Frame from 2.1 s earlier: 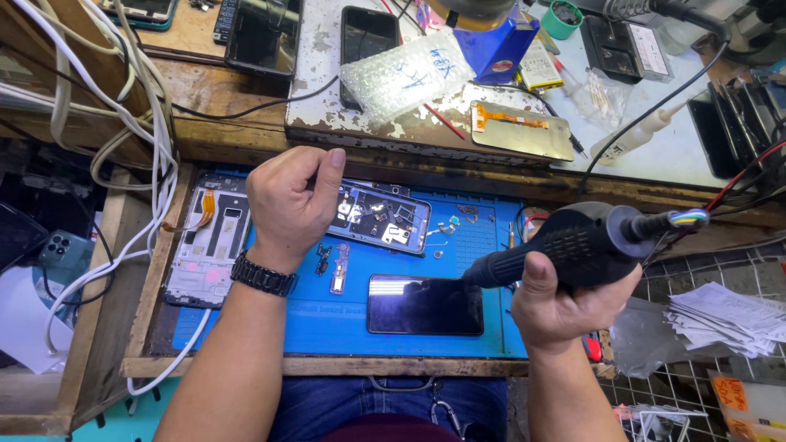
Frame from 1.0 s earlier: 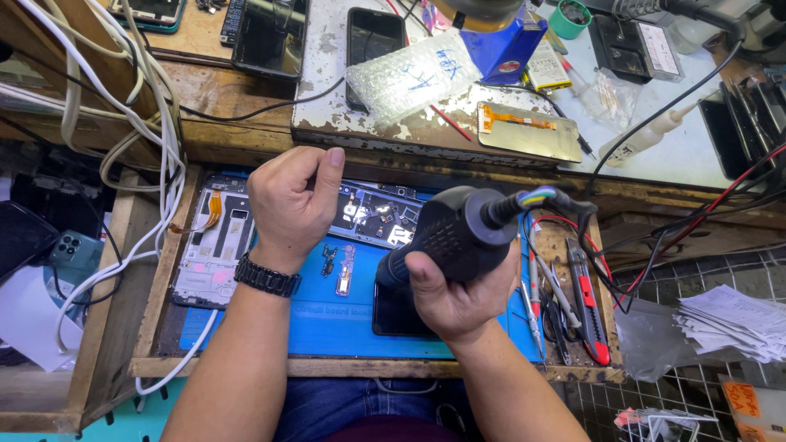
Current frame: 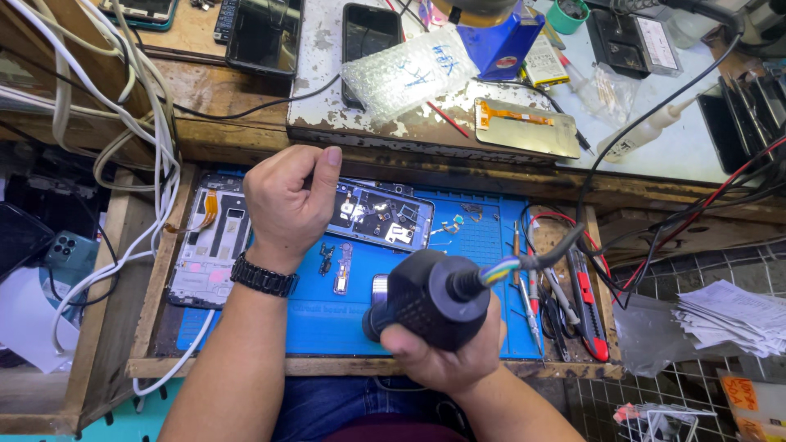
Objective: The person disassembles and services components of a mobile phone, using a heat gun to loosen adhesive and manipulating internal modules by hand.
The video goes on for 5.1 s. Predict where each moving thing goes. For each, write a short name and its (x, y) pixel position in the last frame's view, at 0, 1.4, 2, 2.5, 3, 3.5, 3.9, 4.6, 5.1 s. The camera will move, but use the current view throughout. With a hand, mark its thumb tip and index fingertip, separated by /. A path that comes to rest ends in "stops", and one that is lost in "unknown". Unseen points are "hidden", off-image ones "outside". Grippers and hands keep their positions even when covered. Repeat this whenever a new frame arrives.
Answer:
black hot air gun: (426, 301) (474, 235) (572, 243) (570, 242) (473, 231) (553, 243) (582, 248) (456, 236) (451, 241)
right hand: (385, 341)/(432, 270) (426, 264)/(487, 214) (530, 262)/(593, 229) (528, 260)/(589, 228) (425, 255)/(489, 207) (509, 263)/(574, 226) (540, 266)/(600, 234) (408, 266)/(473, 209) (406, 271)/(461, 212)

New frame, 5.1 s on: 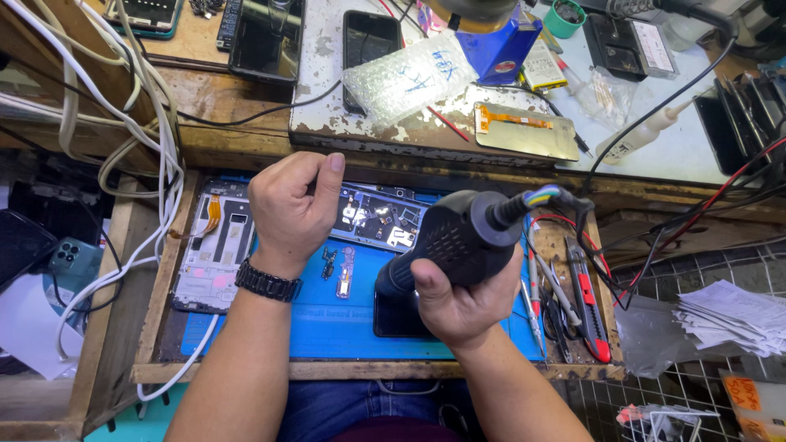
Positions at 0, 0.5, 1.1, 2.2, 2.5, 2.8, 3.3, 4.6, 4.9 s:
black hot air gun: (456, 239) (455, 244) (454, 309) (610, 326) (582, 322) (505, 318) (548, 321) (564, 331) (603, 334)
right hand: (412, 270)/(464, 210) (410, 277)/(474, 218) (409, 352)/(452, 283) (569, 343)/(609, 300) (538, 346)/(592, 293) (462, 351)/(507, 285) (505, 351)/(559, 292) (522, 356)/(588, 296) (563, 353)/(628, 304)

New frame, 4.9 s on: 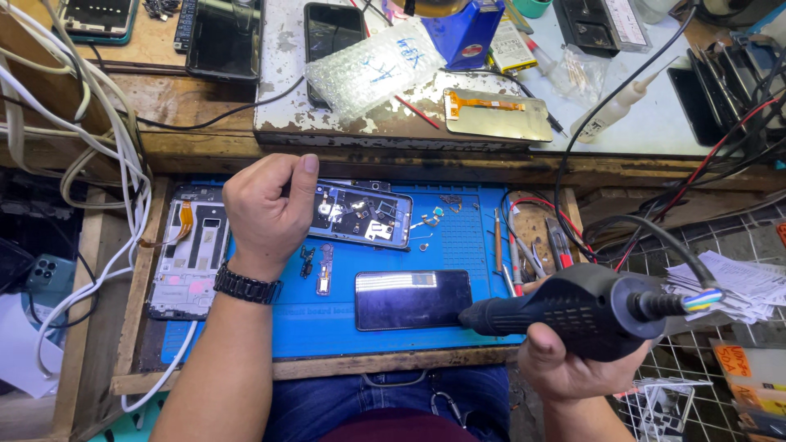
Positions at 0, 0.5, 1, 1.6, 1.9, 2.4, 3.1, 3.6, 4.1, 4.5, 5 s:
black hot air gun: (575, 312) (595, 294) (594, 296) (593, 261) (590, 253) (553, 235) (461, 229) (432, 229) (418, 244) (416, 282) (424, 297)
right hand: (535, 335)/(599, 280) (550, 311)/(602, 265) (554, 312)/(601, 272) (554, 282)/(621, 240) (552, 269)/(619, 233) (511, 258)/(572, 216) (417, 261)/(474, 201) (391, 264)/(450, 205) (376, 283)/(428, 216) (374, 322)/(420, 259) (380, 346)/(418, 283)

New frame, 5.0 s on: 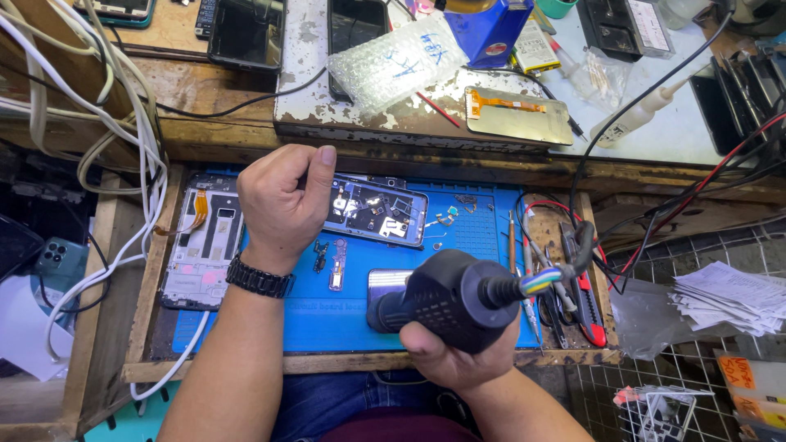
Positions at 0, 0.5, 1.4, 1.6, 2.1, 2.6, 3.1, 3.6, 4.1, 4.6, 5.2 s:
black hot air gun: (447, 300) (447, 307) (552, 329) (576, 327) (552, 324) (459, 309) (438, 252) (435, 221) (451, 220) (484, 224) (536, 231)
right hand: (400, 346)/(441, 285) (401, 353)/(439, 290) (507, 361)/(582, 293) (531, 356)/(614, 290) (510, 358)/(589, 293) (414, 353)/(451, 285) (389, 291)/(450, 223) (389, 255)/(450, 198) (405, 252)/(469, 195) (440, 254)/(503, 198) (490, 255)/(557, 209)

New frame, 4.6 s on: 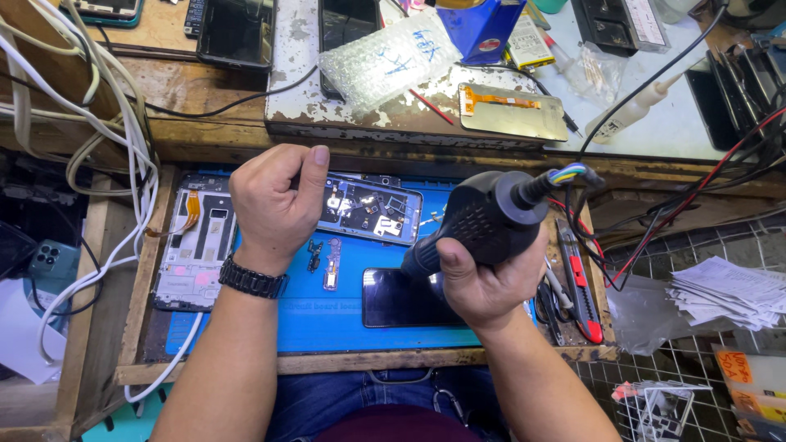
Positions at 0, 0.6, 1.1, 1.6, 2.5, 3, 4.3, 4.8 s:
black hot air gun: (483, 222) (534, 229) (577, 229) (551, 227) (448, 219) (432, 252) (527, 325) (567, 323)
right hand: (438, 252)/(501, 196) (489, 253)/(555, 206) (534, 254)/(599, 213) (506, 254)/(569, 207) (403, 251)/(464, 188) (385, 292)/(439, 221) (484, 362)/(565, 289) (521, 350)/(585, 284)

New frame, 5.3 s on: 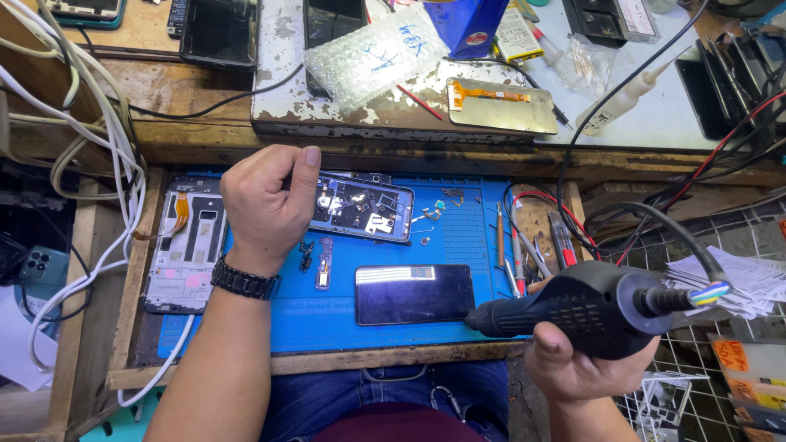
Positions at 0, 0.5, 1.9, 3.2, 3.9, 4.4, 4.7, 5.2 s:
black hot air gun: (585, 309) (597, 275) (600, 261) (513, 307) (421, 296) (409, 243) (408, 219) (433, 212)
left hand: (315, 145)/(308, 168) (316, 146)/(308, 166) (315, 144)/(308, 166) (311, 144)/(302, 171) (302, 142)/(296, 167) stops
right hand: (543, 330)/(604, 282) (554, 293)/(617, 248) (559, 283)/(629, 236) (471, 343)/(543, 265) (378, 341)/(418, 269) (362, 286)/(417, 214) (362, 253)/(422, 185) (389, 245)/(451, 182)

